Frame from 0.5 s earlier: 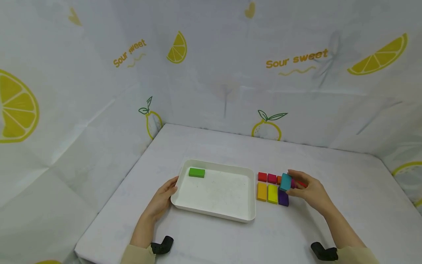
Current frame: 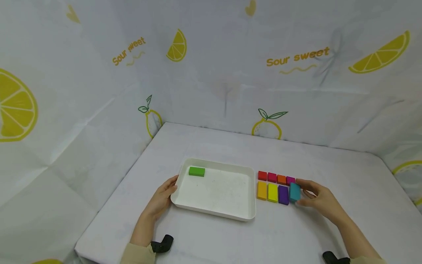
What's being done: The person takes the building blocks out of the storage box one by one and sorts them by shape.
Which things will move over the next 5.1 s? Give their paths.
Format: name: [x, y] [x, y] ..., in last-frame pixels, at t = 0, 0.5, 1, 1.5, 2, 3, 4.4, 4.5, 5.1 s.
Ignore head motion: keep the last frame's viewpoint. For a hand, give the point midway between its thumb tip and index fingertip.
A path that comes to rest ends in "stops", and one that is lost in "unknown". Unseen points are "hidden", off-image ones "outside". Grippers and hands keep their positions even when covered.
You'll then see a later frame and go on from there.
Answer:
right hand: [300, 191] [299, 196] [299, 196] [300, 197] [297, 184] [230, 165] [207, 172] stops

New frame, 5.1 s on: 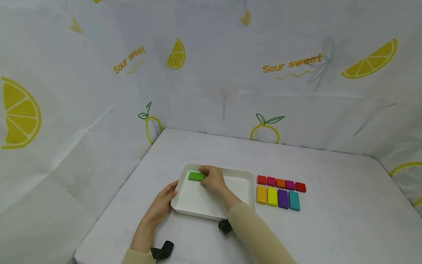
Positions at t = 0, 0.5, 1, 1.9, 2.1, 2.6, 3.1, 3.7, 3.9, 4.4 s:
green rectangular block: [196, 177] [197, 177] [198, 177] [232, 165] [247, 163] [277, 169] [296, 182] [313, 198] [312, 201] [309, 201]
right hand: [204, 177] [204, 177] [206, 177] [241, 167] [257, 166] [289, 172] [307, 185] [326, 204] [324, 205] [320, 207]

